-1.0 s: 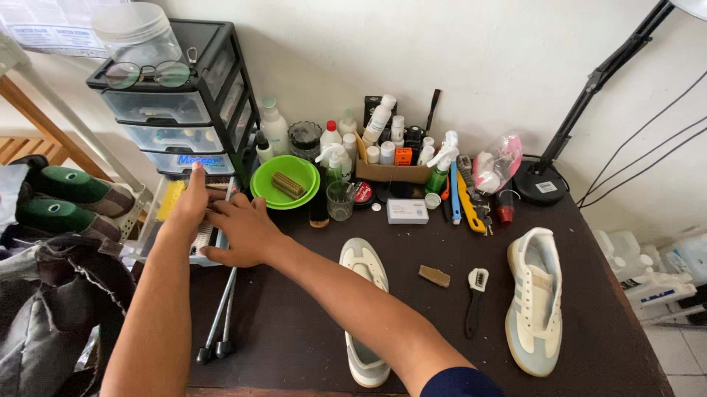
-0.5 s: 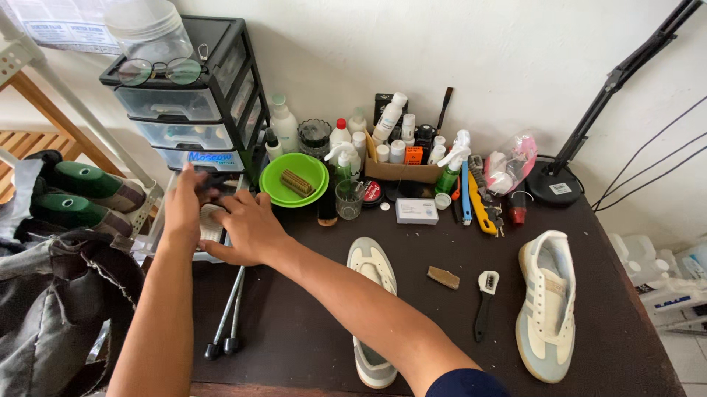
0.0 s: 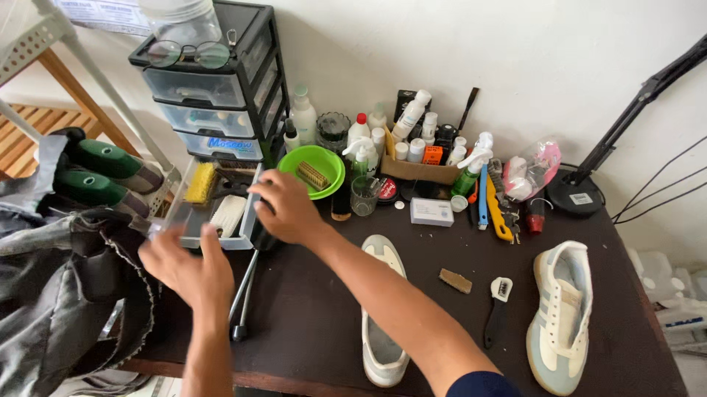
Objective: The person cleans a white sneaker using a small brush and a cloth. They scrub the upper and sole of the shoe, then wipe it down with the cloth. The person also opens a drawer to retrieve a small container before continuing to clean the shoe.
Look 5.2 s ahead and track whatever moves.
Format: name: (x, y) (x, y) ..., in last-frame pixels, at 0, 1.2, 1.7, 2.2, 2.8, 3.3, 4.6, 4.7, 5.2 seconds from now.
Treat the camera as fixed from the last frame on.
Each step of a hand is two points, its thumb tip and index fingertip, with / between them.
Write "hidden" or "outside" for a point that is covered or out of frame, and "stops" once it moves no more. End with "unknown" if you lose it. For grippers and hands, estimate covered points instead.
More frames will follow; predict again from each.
clear plastic drawer: (214, 205) (232, 167) stops
white sneaker with grey stripes: (383, 314) (383, 314) (383, 314) (383, 314) (383, 314) (403, 318) (412, 325) stops
small black and yellow box: (404, 103) (404, 103) (401, 98) (399, 82) (433, 158) (482, 273) (484, 258) stops
left hand: (203, 228)/(184, 230) (272, 184)/(242, 171) (342, 238)/(330, 225) (347, 240)/(335, 231) (342, 243)/(337, 236) (381, 246)/(380, 236) (380, 255)/(391, 237) stops
right hand: (257, 205)/(249, 193) (401, 115)/(408, 96) (392, 97)/(410, 95) (399, 75)/(404, 71) (438, 136)/(449, 129) (489, 264)/(489, 243) (489, 238)/(480, 238) (489, 234)/(476, 239) (501, 223)/(494, 229)

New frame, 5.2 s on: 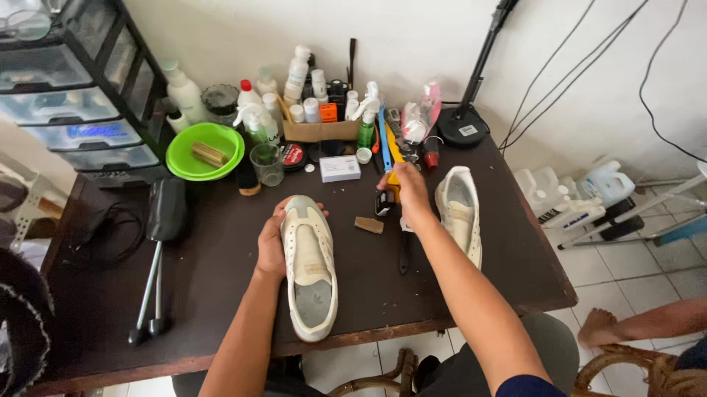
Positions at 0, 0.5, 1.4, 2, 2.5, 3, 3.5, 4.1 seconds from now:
white sneaker with grey stripes: (309, 267) (308, 267) (312, 268) (310, 268) (311, 269) (313, 269) (320, 280) (319, 280)
small black and yellow box: (386, 198) (376, 183) (389, 199) (394, 190) (381, 193) (394, 197) stops
purple cleaning eraser block: hidden hidden hidden hidden hidden (403, 178) (402, 195) (369, 227)
left hand: (285, 215)/(296, 197) (285, 215)/(296, 197) (277, 223)/(295, 195) (274, 223)/(292, 195) (275, 222)/(293, 193) (278, 221)/(293, 192) (295, 220)/(309, 191) (295, 219)/(313, 194)
right hand: (398, 164)/(394, 171) (367, 179)/(362, 167) (377, 193)/(384, 175) (403, 181)/(400, 184) (396, 181)/(400, 175) (405, 169)/(407, 159) (400, 195)/(402, 177) (359, 241)/(370, 217)

